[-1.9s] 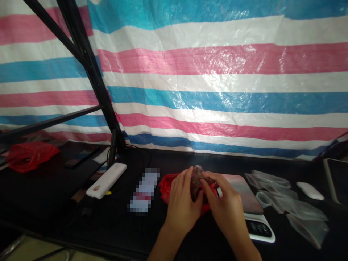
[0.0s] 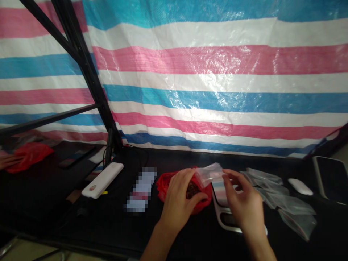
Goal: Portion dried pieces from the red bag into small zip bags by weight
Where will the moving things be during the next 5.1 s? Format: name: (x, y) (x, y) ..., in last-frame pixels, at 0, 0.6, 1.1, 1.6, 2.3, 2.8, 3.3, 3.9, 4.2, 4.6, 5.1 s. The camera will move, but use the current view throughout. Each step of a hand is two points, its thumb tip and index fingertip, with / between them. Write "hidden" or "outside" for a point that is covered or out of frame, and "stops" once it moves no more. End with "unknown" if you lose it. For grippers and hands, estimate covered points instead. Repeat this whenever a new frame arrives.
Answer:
small clear zip bag: (210, 174) (255, 167) (243, 165) stops
red plastic bag of dried pieces: (186, 191) (192, 191) (187, 192) (187, 187) (190, 189) (190, 188) (191, 187) (193, 186) (190, 184) stops
small clear zip bag: (265, 178) (265, 178) (265, 178) (265, 178) (265, 178) (265, 178) (265, 178) (256, 173) (268, 174) (198, 210) (183, 214)
left hand: (202, 192)/(196, 171) (176, 178)/(177, 171) (168, 182)/(167, 173) (164, 177)/(167, 170) (165, 183)/(171, 173) (164, 186)/(169, 165) (166, 183)/(172, 172) (174, 186)/(183, 185) (182, 197)/(192, 194) (202, 214)/(190, 188) (183, 214)/(185, 192)
right hand: (226, 174)/(225, 171) (268, 166)/(266, 164) (201, 179)/(200, 175) (215, 171)/(213, 168) (220, 179)/(207, 176) (215, 177)/(207, 174) (270, 179)/(261, 172) (258, 173)/(249, 166) (265, 176)/(262, 167) (199, 211)/(191, 202) (259, 190)/(255, 180)

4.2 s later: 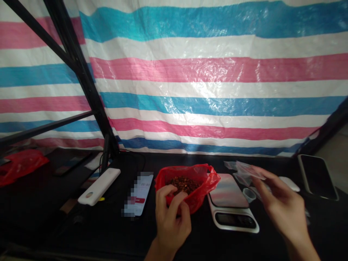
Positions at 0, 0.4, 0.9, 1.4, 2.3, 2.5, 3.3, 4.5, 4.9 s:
small clear zip bag: (250, 173) (189, 208) (177, 214) (173, 208) (161, 203) (166, 204) (186, 216) (207, 207) (204, 206)
small clear plastic cup: (249, 194) (249, 194) (249, 194) (228, 189) (187, 179) (223, 184) hidden hidden hidden
left hand: (177, 198)/(187, 195) (197, 214)/(185, 189) (178, 216)/(180, 194) (177, 200)/(180, 193) (169, 194)/(164, 180) (173, 197)/(176, 186) (188, 207)/(188, 185) (197, 207)/(205, 185) (195, 206)/(203, 185)
right hand: (253, 175)/(250, 167) (193, 211)/(185, 202) (250, 189)/(246, 179) unknown

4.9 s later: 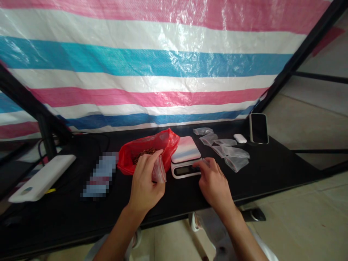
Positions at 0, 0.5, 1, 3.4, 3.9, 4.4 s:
small clear zip bag: (159, 170) (155, 170) (152, 170) hidden hidden (156, 199)
right hand: (206, 172)/(194, 166) (205, 172)/(193, 165) (209, 174)/(195, 166) (210, 170)/(201, 165) stops

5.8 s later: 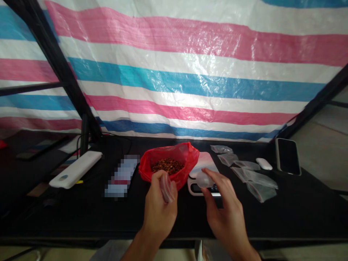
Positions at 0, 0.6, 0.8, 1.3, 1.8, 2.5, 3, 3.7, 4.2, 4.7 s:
small clear zip bag: (167, 188) (156, 180) (156, 180) (152, 176) (153, 173) (159, 175) (157, 175) (144, 173) (150, 170) (146, 170)
small clear plastic cup: (204, 179) hidden hidden hidden (162, 162) (158, 170) (156, 165) hidden hidden hidden
left hand: (171, 181)/(167, 175) (160, 182)/(154, 172) (159, 184)/(155, 170) (157, 174)/(154, 169) (154, 170)/(156, 166) (161, 174)/(160, 164) (161, 174)/(159, 166) (149, 168)/(145, 168) (155, 176)/(154, 167) (152, 166)/(150, 165)
right hand: (206, 186)/(202, 170) (180, 168)/(173, 168) (174, 169)/(167, 164) (168, 164)/(161, 157) (169, 166)/(162, 157) (171, 175)/(150, 168) (167, 171)/(147, 163) (177, 165)/(166, 154) (170, 168)/(163, 161) (168, 164)/(163, 155)

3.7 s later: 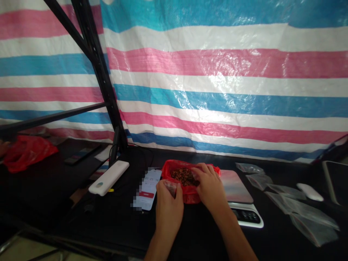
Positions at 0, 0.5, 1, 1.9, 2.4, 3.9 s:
small clear zip bag: (171, 188) (176, 186) (172, 185) (181, 189) (176, 188) (171, 185)
small clear plastic cup: hidden hidden hidden (186, 185) (188, 173) (188, 174)
left hand: (175, 184)/(172, 183) (182, 193)/(181, 183) (178, 183)/(177, 181) (185, 185)/(185, 184) (181, 182)/(181, 185) (179, 180)/(177, 184)
right hand: (203, 183)/(190, 170) (195, 185)/(187, 177) (193, 181)/(187, 170) (195, 189)/(178, 178) (195, 176)/(185, 167) (195, 177)/(186, 169)

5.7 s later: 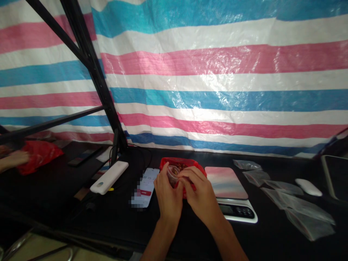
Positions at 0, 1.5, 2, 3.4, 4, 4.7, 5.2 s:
small clear zip bag: hidden (227, 185) (227, 185) (184, 177) (187, 178) (186, 178) (193, 177)
right hand: (184, 177)/(176, 179) (244, 170)/(239, 168) (234, 170)/(227, 167) (194, 171)/(185, 171) (188, 171)/(184, 171) (187, 168)/(186, 176) (201, 170)/(201, 171)

